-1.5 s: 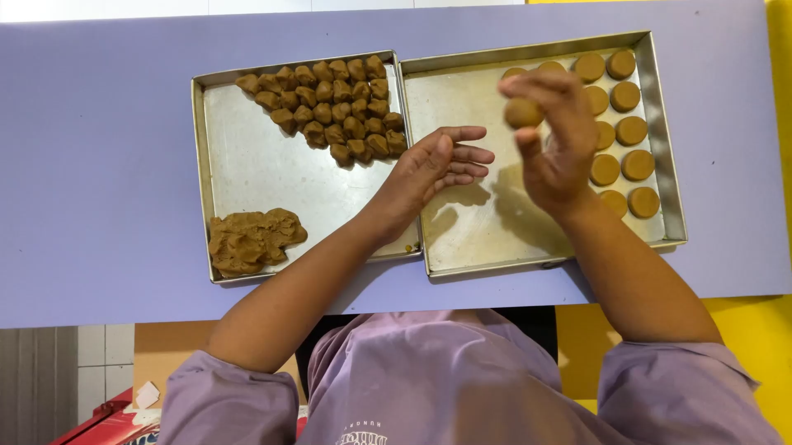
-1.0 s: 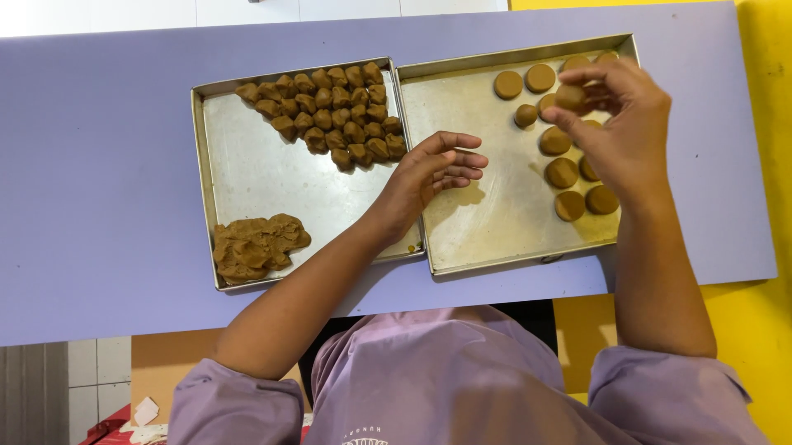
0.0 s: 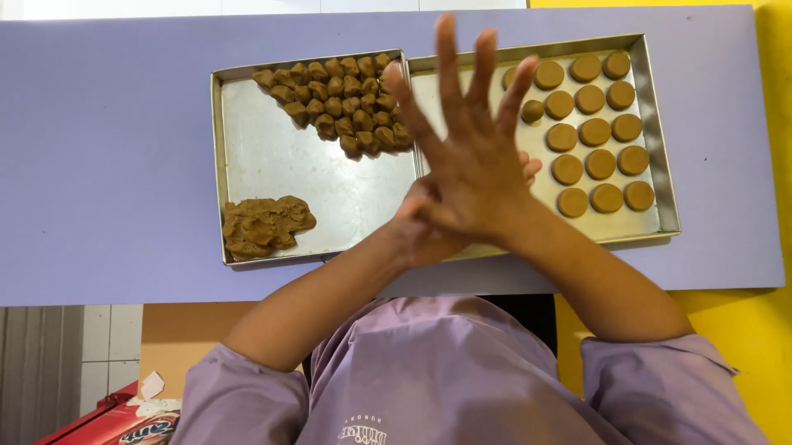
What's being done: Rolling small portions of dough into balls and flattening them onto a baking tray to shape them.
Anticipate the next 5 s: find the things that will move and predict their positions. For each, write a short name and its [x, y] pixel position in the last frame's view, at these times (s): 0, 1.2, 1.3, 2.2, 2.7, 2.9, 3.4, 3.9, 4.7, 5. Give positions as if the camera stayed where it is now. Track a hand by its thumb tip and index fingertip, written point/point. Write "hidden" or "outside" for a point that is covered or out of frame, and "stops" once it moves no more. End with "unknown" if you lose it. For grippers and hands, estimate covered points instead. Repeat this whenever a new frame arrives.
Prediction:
brown dough ball: hidden hidden hidden hidden [430, 163] [424, 157] [432, 161] [466, 109] [469, 123] [463, 117]
left hand: [468, 155]/[527, 152] [464, 130]/[524, 137] [466, 133]/[528, 140] [454, 137]/[498, 126] [415, 91]/[479, 107] [397, 82]/[477, 79] [400, 87]/[469, 80] [449, 113]/[464, 97] [450, 113]/[472, 96] [463, 125]/[455, 78]
right hand: [406, 217]/[395, 75] [397, 263]/[370, 130] [389, 288]/[363, 125] [396, 249]/[366, 120] [425, 172]/[418, 112] [425, 170]/[414, 131] [431, 176]/[425, 148] [461, 124]/[463, 69] [455, 136]/[455, 105] [483, 116]/[470, 77]

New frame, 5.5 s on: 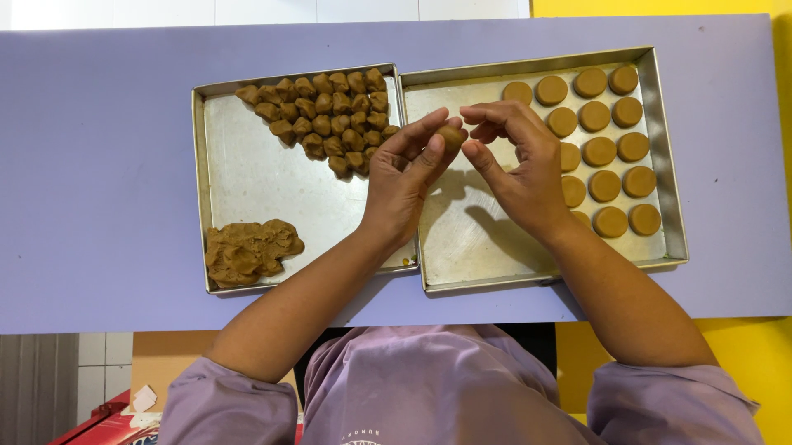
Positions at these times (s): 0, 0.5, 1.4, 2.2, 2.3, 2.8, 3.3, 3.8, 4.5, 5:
brown dough ball: [450, 137] [451, 151] [455, 150] [529, 163] stops
left hand: [442, 137]/[443, 109] [457, 154]/[425, 107] [432, 139]/[449, 110] [436, 149]/[462, 126] [439, 149]/[463, 126] [455, 175]/[475, 161] [463, 221]/[485, 233] [462, 227]/[484, 239] stops
right hand: [462, 140]/[465, 110] [438, 162]/[440, 124] [440, 171]/[443, 112] [524, 179]/[529, 147] [517, 191]/[529, 154] [526, 154]/[530, 118] [529, 153]/[519, 119] [542, 148]/[530, 116] [529, 155]/[517, 114] [546, 162]/[523, 109]

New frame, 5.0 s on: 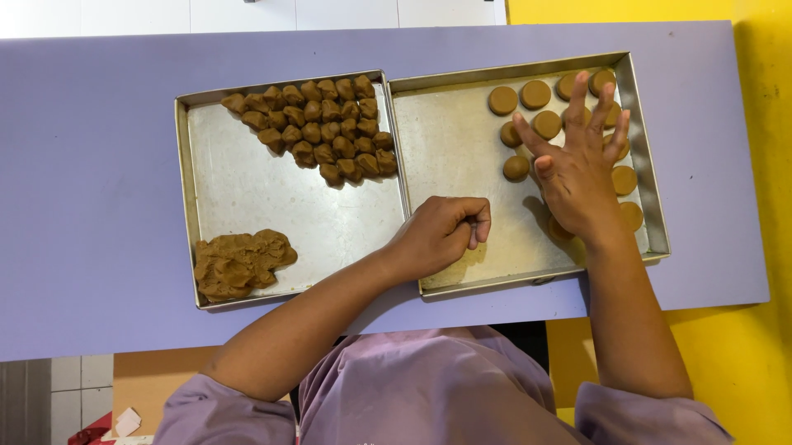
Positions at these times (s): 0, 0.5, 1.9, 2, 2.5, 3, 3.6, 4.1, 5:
right hand: [536, 166]/[510, 115] [533, 168]/[519, 116] [529, 170]/[510, 116] [524, 171]/[501, 128] [520, 162]/[503, 119] [526, 161]/[516, 106] [529, 170]/[520, 111] [521, 167]/[512, 123] [524, 164]/[511, 121]

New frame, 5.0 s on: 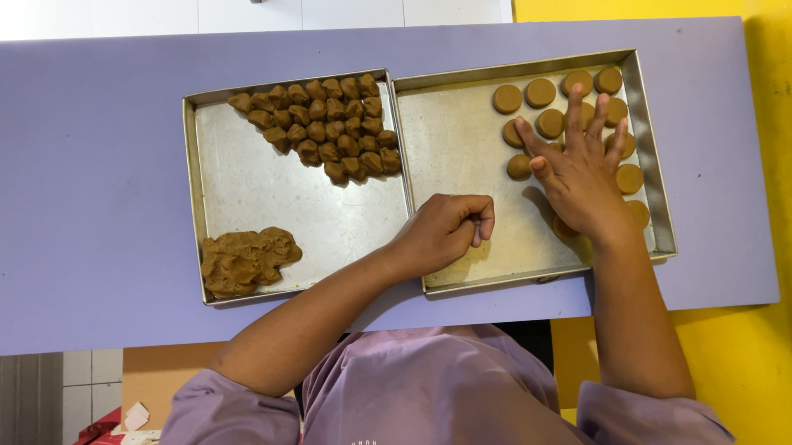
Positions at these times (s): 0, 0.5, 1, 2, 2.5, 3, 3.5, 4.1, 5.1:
right hand: [528, 162]/[516, 119] [527, 163]/[512, 122] [535, 164]/[511, 128] [519, 195]/[530, 143] [518, 196]/[521, 147] [521, 193]/[523, 147] [519, 192]/[522, 152] [509, 200]/[509, 160] [515, 197]/[533, 159]

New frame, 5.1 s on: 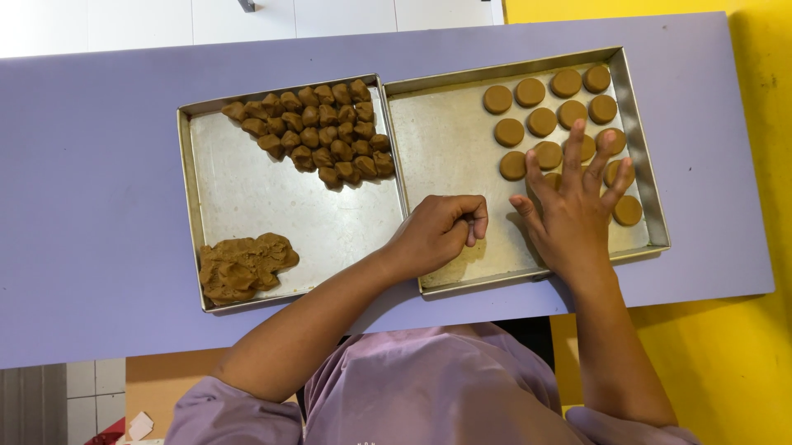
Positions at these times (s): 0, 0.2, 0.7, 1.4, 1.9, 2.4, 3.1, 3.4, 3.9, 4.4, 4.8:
right hand: [507, 195]/[524, 157] [509, 195]/[525, 146] [503, 197]/[510, 149] [503, 201]/[508, 158] [503, 196]/[517, 161] [505, 196]/[514, 150] [500, 203]/[511, 165] [496, 208]/[500, 158] [494, 208]/[493, 166] stops

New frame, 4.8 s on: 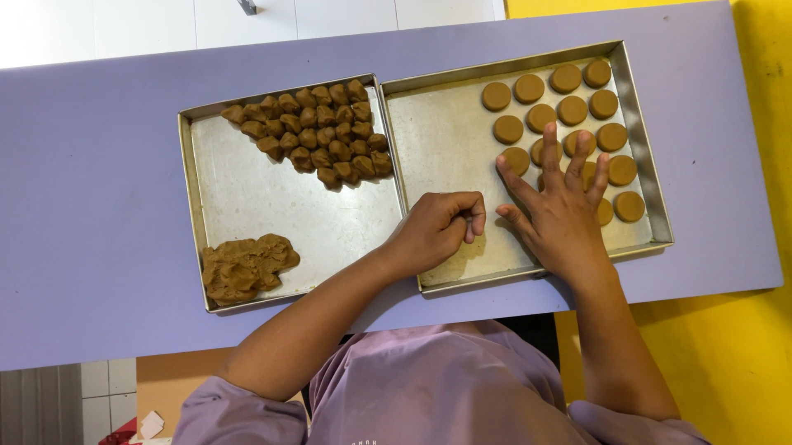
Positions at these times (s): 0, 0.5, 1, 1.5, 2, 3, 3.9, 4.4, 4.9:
rough brown dough piece: [328, 178] [328, 178] [328, 178] [328, 178] [328, 178] [342, 171] [403, 181] hidden hidden
left hand: [458, 223]/[478, 236] [457, 223]/[479, 236] [458, 223]/[477, 237] [457, 223]/[477, 238] [457, 227]/[476, 237] [446, 194]/[465, 192] [387, 127]/[440, 109] [418, 153]/[475, 134] [371, 117]/[440, 106]
right hand: [494, 206]/[496, 164] [498, 205]/[516, 166] [505, 190]/[537, 127] [494, 174]/[535, 102] [463, 156]/[487, 75] [340, 206]/[334, 210] [403, 188]/[389, 168] [387, 217]/[356, 140] [382, 239]/[356, 199]

